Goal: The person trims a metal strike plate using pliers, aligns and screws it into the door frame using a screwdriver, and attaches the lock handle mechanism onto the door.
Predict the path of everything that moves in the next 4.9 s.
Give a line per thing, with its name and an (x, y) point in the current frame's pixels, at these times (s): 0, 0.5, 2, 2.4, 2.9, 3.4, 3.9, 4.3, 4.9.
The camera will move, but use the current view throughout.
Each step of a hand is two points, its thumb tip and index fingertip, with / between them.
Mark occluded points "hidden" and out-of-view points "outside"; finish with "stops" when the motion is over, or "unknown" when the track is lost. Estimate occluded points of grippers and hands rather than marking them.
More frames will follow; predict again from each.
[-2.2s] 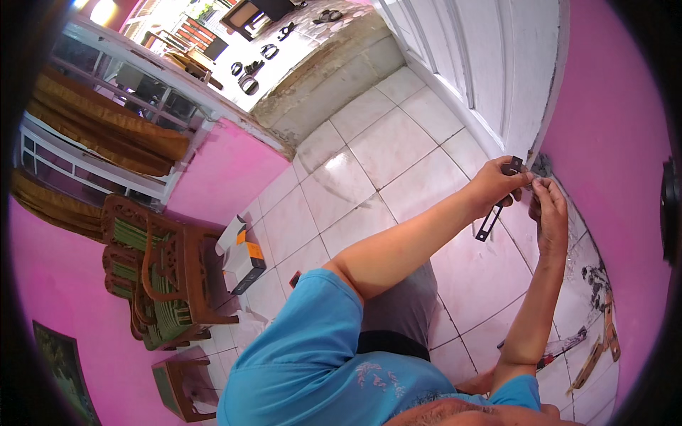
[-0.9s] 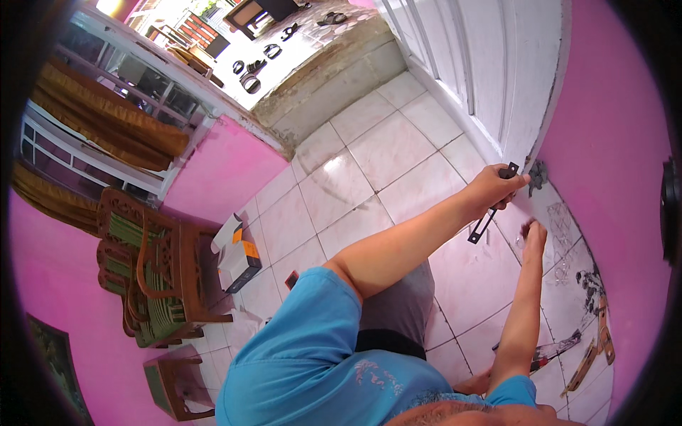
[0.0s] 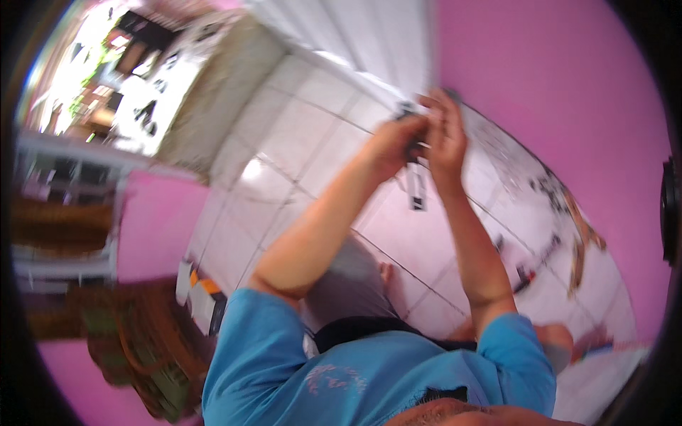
metal strike plate: (412, 165) (403, 167) (424, 143) (395, 187) (45, 240) hidden (47, 133) (50, 135) (62, 152)
red and black screwdriver: (530, 275) (530, 275) (554, 260) (529, 266) hidden hidden hidden hidden (70, 127)
left hand: (421, 118)/(431, 124) (401, 107)/(418, 111) (432, 109)/(433, 111) (392, 131)/(393, 142) (45, 183)/(54, 185) (33, 225)/(35, 222) (52, 173)/(53, 166) (40, 145)/(42, 148) (48, 147)/(51, 154)
right hand: (434, 113)/(436, 93) (443, 111)/(446, 87) (546, 261)/(544, 268) (508, 249)/(498, 261) unknown

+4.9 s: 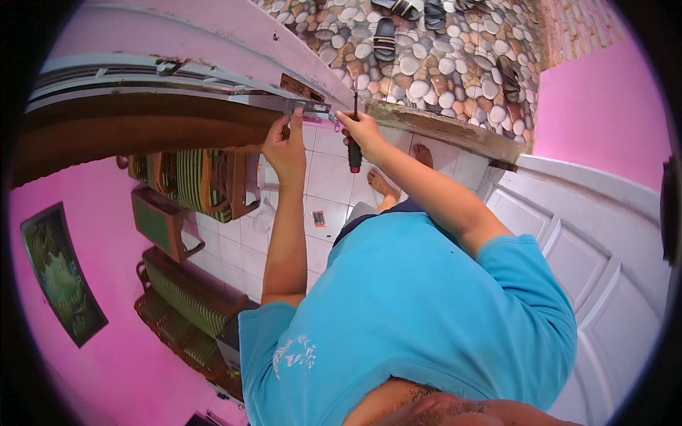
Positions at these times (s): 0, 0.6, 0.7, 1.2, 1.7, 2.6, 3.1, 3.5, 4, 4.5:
metal strike plate: (310, 108) (301, 102) (302, 100) (299, 98) (296, 99) (297, 100) (292, 103) (292, 99) (294, 98) (304, 94)
red and black screwdriver: (355, 130) (334, 125) (336, 123) (334, 125) (334, 124) (334, 123) (336, 123) (323, 105) (326, 104) (332, 105)
left hand: (298, 112)/(295, 116) (298, 102)/(294, 105) (300, 100)/(295, 107) (301, 94)/(291, 110) (296, 97)/(289, 107) (304, 103)/(290, 114) (302, 102)/(291, 104) (300, 108)/(287, 102) (309, 106)/(293, 109) (317, 102)/(301, 104)
right hand: (336, 114)/(339, 117) (318, 108)/(321, 114) (319, 107)/(321, 113) (320, 106)/(320, 112) (320, 107)/(320, 112) (320, 106)/(320, 113) (321, 107)/(322, 114) (310, 110)/(306, 97) (307, 108)/(301, 97) (312, 105)/(309, 96)

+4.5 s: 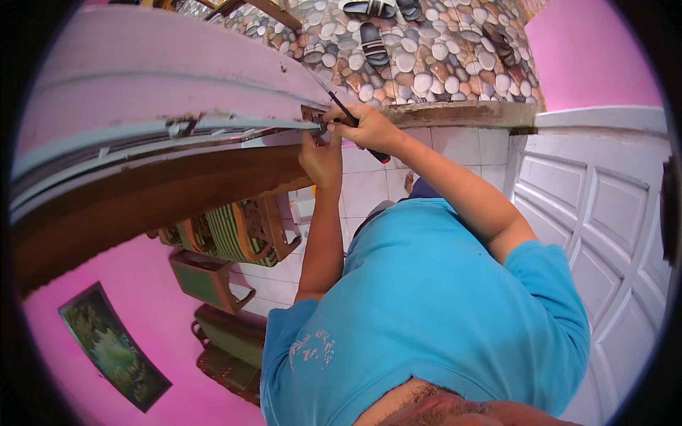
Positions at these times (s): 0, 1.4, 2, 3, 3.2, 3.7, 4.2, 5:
red and black screwdriver: (355, 124) (352, 116) (382, 118) (367, 139) (368, 139) (368, 138) (368, 138) (380, 175)
right hand: (336, 129)/(329, 121) (330, 134)/(330, 125) (357, 114)/(360, 116) (345, 127)/(350, 137) (344, 127)/(350, 137) (345, 127)/(349, 135) (346, 127)/(351, 135) (370, 157)/(364, 161)

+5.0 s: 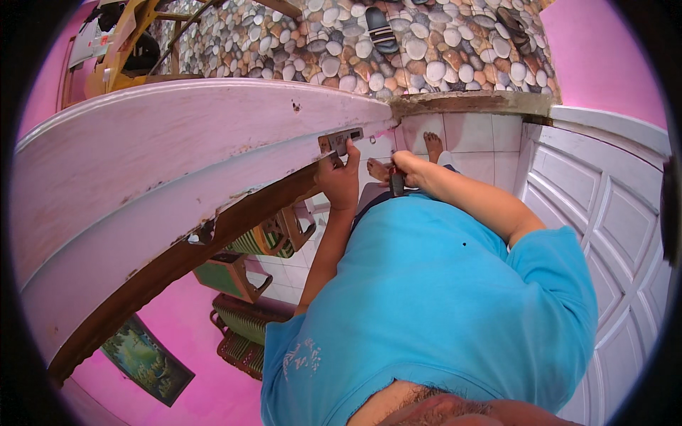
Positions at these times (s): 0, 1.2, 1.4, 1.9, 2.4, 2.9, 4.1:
metal strike plate: (345, 137) hidden hidden hidden (341, 130) (337, 143) (328, 150)
red and black screwdriver: (396, 179) (392, 181) (388, 174) (398, 157) (383, 160) (377, 167) (370, 168)
left hand: (351, 143)/(343, 154) (363, 142)/(351, 147) (364, 140)/(351, 144) (364, 138)/(349, 149) (356, 136)/(341, 145) (345, 145)/(334, 152) (333, 150)/(323, 156)
right hand: (386, 161)/(380, 164) (365, 172)/(363, 181) (369, 163)/(366, 173) (399, 141)/(398, 142) (431, 134)/(429, 132) (422, 132)/(423, 131) (375, 154)/(359, 140)

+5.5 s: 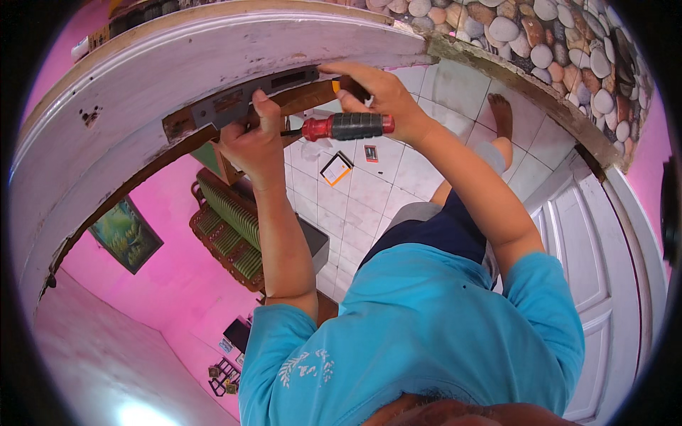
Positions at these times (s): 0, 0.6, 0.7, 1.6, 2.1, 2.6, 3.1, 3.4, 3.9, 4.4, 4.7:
metal strike plate: (256, 89) (256, 90) (256, 90) (258, 88) (258, 91) (254, 92) (255, 93) (258, 94) (270, 124) (285, 169) (290, 167)
red and black screwdriver: (320, 129) (322, 122) (322, 124) (325, 120) (325, 122) (325, 120) (327, 121) (327, 122) (338, 147) (335, 196) (341, 195)
left hand: (260, 91)/(252, 94) (263, 90)/(255, 92) (263, 90)/(255, 91) (265, 90)/(258, 93) (263, 92)/(259, 93) (256, 93)/(256, 92) (258, 92)/(257, 97) (261, 93)/(260, 101) (275, 123)/(274, 122) (286, 171)/(289, 177) (294, 168)/(295, 174)
right hand: (342, 98)/(320, 70) (345, 115)/(318, 73) (344, 115)/(318, 73) (356, 115)/(321, 73) (350, 114)/(320, 73) (343, 112)/(317, 73) (347, 112)/(319, 73) (350, 116)/(320, 78) (368, 119)/(334, 90) (284, 125)/(239, 105) (277, 129)/(241, 107)

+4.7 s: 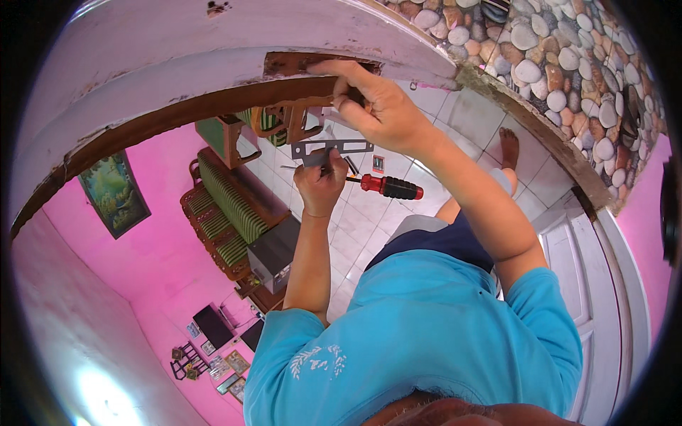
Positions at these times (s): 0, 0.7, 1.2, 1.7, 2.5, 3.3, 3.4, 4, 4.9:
metal strike plate: (331, 148) (369, 106) (352, 70) (352, 69) (348, 66) stops
red and black screwdriver: (373, 183) (394, 169) (385, 126) (389, 121) (388, 119) (384, 118) (385, 118) (385, 116) (383, 113)
left hand: (335, 149)/(334, 155) (370, 117)/(357, 135) (354, 81)/(343, 103) (353, 80)/(343, 101) (348, 74)/(340, 93) stops
right hand: (346, 105)/(321, 75) (446, 129)/(443, 114) (415, 92)/(414, 82) (403, 83)/(393, 71) (400, 86)/(386, 71) (397, 88)/(384, 74) (397, 88)/(385, 73) (398, 88)/(386, 71) (402, 78)/(404, 74)

